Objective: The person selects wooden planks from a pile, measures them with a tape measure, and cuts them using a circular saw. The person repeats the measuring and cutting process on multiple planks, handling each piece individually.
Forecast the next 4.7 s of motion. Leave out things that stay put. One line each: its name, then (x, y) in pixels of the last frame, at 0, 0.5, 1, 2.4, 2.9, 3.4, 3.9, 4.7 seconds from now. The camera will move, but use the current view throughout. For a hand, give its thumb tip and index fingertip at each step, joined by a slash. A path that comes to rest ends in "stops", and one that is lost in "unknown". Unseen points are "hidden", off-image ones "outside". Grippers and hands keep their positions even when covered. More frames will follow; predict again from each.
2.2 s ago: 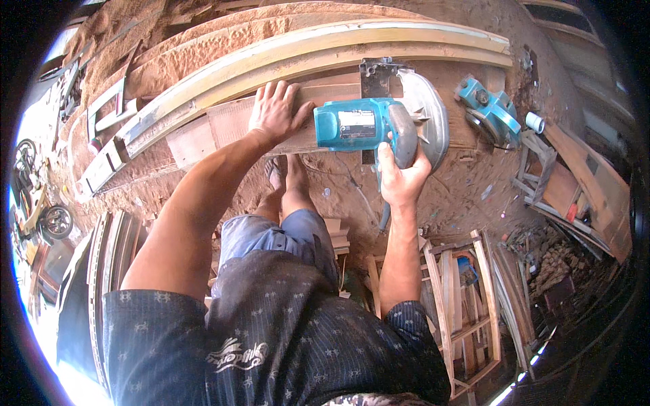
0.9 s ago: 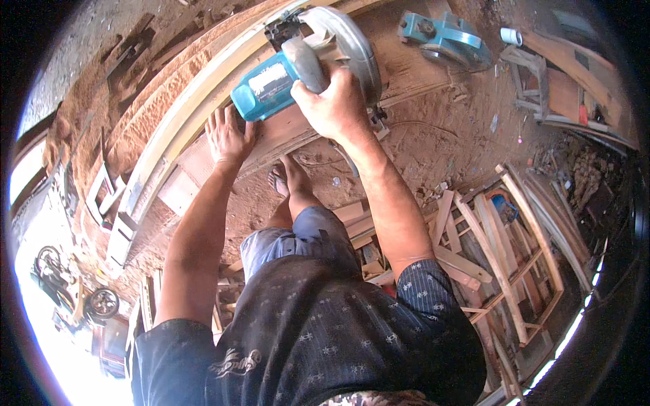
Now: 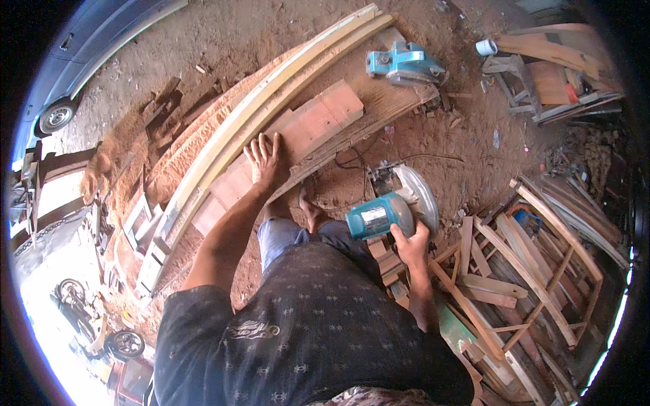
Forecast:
teal circular saw: (398, 210) (401, 214) (386, 191) (343, 150) (343, 146) (341, 142) (337, 138) (346, 134)
reddish wooden plank: hidden (287, 124) (288, 134) (241, 194) (238, 197) (239, 198) (241, 197) (268, 148)
left hand: (289, 171)/(279, 134) (273, 126)/(259, 128) (296, 158)/(282, 123) (263, 137)/(249, 134) (260, 140)/(249, 133) (262, 142)/(252, 133) (267, 143)/(257, 133) (269, 144)/(258, 133)
right hand: (395, 224)/(401, 217) (404, 225)/(407, 228) (381, 205)/(386, 204) (309, 184)/(321, 166) (309, 176)/(322, 162) (307, 170)/(319, 155) (304, 167)/(317, 152) (321, 169)/(329, 153)

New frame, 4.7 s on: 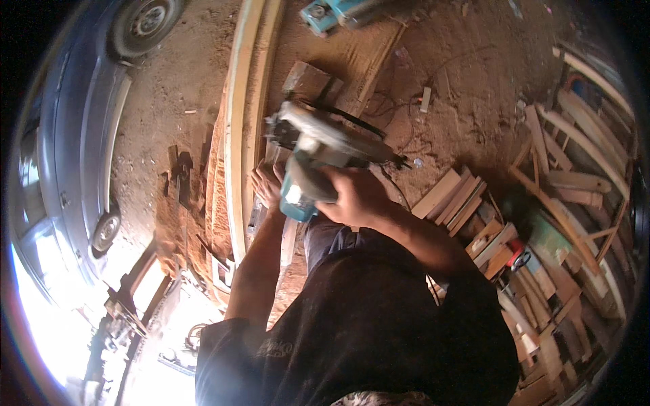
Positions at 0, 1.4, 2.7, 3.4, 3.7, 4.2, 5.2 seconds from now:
teal circular saw: (320, 152) (464, 198) (292, 87) stops
reddish wooden plank: (279, 167) (286, 176) (236, 332) (262, 271) (246, 266) stops
reddish wooden plank: hidden hidden (236, 359) (236, 359) (236, 359) (256, 278) (247, 307)
left hand: (277, 165)/(262, 160) (321, 145)/(271, 110) (259, 307)/(235, 324) (258, 284)/(260, 264) (256, 277)/(260, 269) (281, 240)/(281, 236) (254, 336)/(240, 318)
right hand: (321, 199)/(321, 173) (471, 191)/(461, 194) (300, 172)/(301, 154) (266, 242)/(249, 213) (269, 232)/(261, 213) (297, 138)/(308, 100) (305, 153)/(316, 145)

